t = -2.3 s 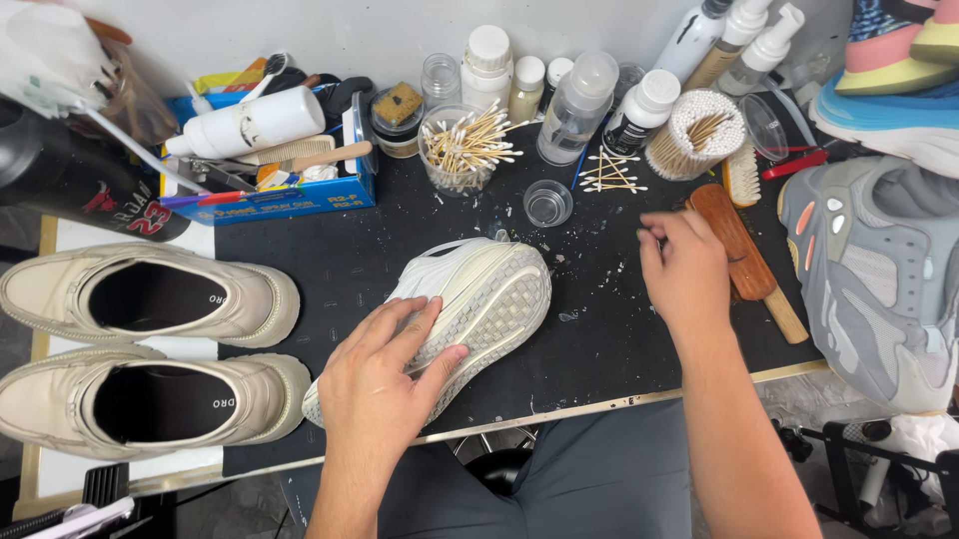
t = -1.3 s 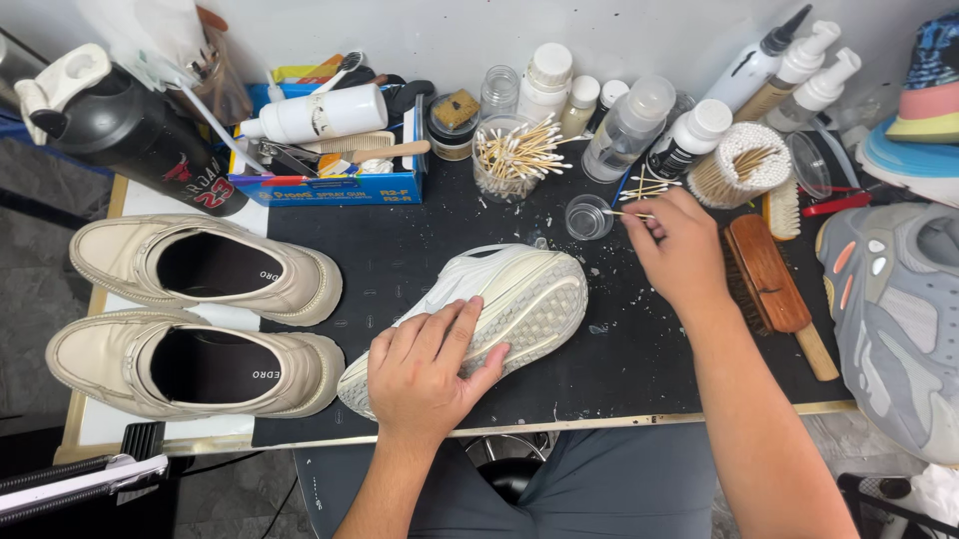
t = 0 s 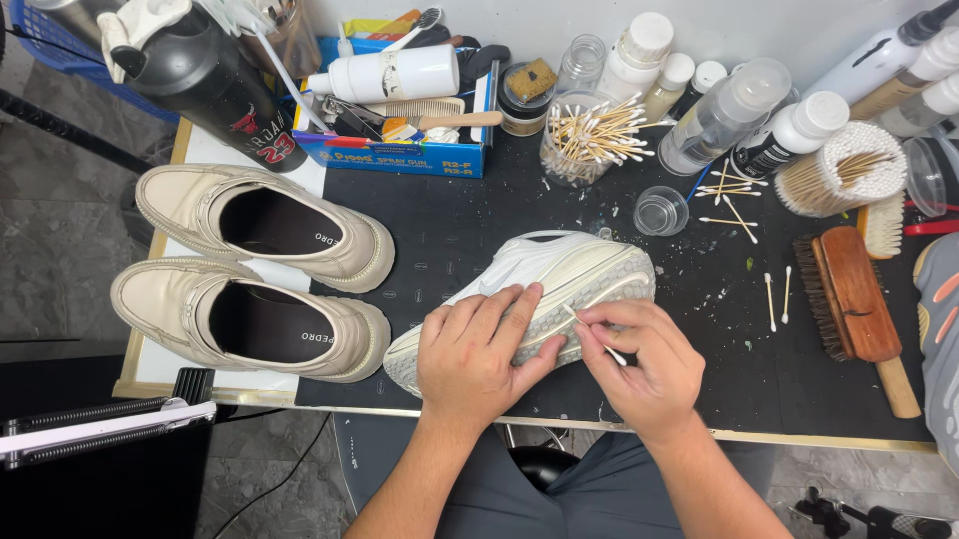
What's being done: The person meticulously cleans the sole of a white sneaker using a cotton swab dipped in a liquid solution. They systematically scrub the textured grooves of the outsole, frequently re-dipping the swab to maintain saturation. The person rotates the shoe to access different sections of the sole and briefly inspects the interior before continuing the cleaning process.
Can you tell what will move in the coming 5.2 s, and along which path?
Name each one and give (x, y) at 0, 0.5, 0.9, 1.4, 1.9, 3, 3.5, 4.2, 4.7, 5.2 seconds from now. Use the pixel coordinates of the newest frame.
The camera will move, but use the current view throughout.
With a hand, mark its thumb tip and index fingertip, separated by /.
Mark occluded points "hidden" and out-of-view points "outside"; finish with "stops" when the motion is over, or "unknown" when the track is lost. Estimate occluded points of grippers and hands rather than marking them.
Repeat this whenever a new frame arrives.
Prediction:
double-tipped cotton swab: (595, 335) (590, 337) (588, 346) (585, 348) (574, 349) (600, 323) (633, 301) (633, 270) stops
left hand: (558, 336)/(536, 285) (557, 334)/(536, 284) (559, 334)/(537, 283) (557, 334)/(537, 283) (556, 336)/(537, 282) (562, 333)/(537, 283) (555, 341)/(543, 294) outside outside (630, 377)/(629, 352)
right hand: (578, 324)/(602, 335) (571, 322)/(595, 338) (571, 324)/(596, 345) (569, 329)/(591, 346) (560, 334)/(584, 349) (584, 319)/(605, 329) (626, 298)/(641, 297) (630, 271)/(639, 272) (634, 270)/(642, 273) (633, 264)/(644, 266)

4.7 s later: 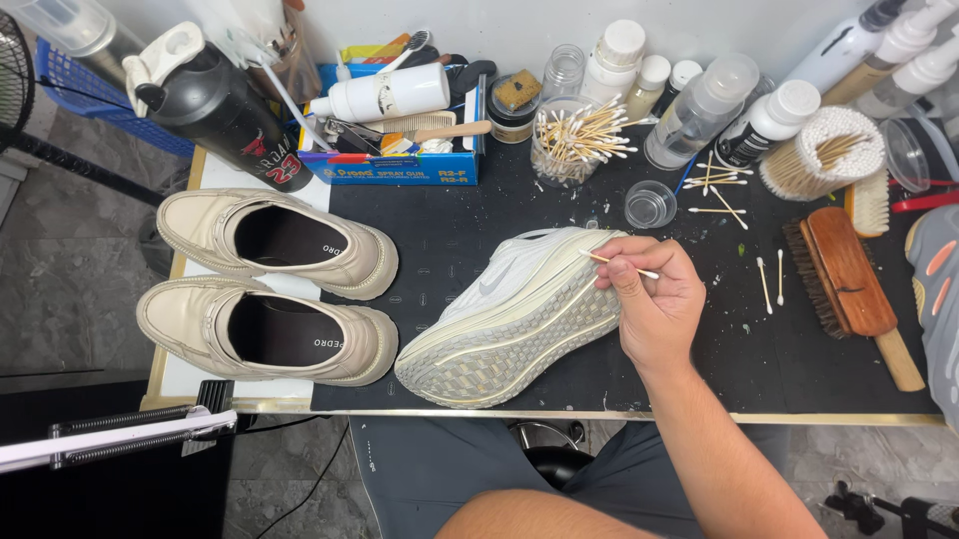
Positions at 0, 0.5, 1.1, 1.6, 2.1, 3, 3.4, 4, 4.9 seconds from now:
white sneaker: (521, 316) (512, 314) (535, 304) (531, 298) (522, 300) stops
double-tipped cotton swab: (619, 265) (622, 261) (676, 201) (689, 208) (611, 291) (584, 290) (586, 291) (583, 291) (688, 229)
left hand: outside (614, 359)/(609, 334) (541, 314)/(537, 291) (540, 309)/(536, 286) stops
right hand: (619, 264)/(628, 266) (618, 258)/(629, 260) (666, 200)/(670, 188) (671, 201)/(677, 199) (604, 293)/(609, 281) (580, 285)/(581, 281) (577, 288)/(577, 283) (574, 286)/(583, 282) (668, 227)/(675, 219)

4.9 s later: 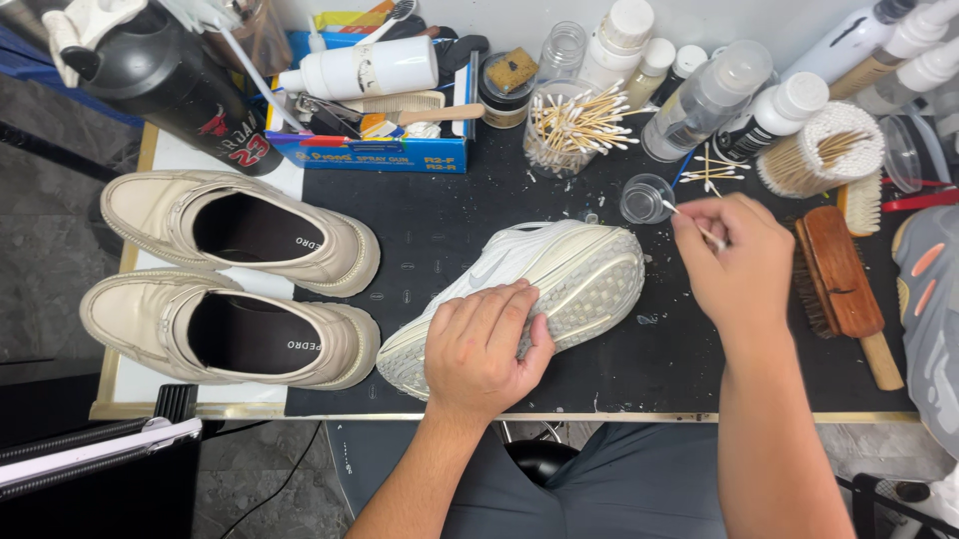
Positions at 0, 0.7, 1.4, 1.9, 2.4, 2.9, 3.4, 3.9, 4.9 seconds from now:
double-tipped cotton swab: (694, 225) (672, 206) (587, 308) (579, 311) (581, 312) (687, 218) (688, 196) (591, 309) (591, 313)
right hand: (673, 223)/(680, 214) (656, 208)/(661, 201) (574, 307)/(578, 294) (566, 309)/(574, 298) (567, 310)/(574, 300) (683, 213)/(690, 215) (675, 200)/(680, 198) (584, 314)/(591, 301) (576, 312)/(582, 303)

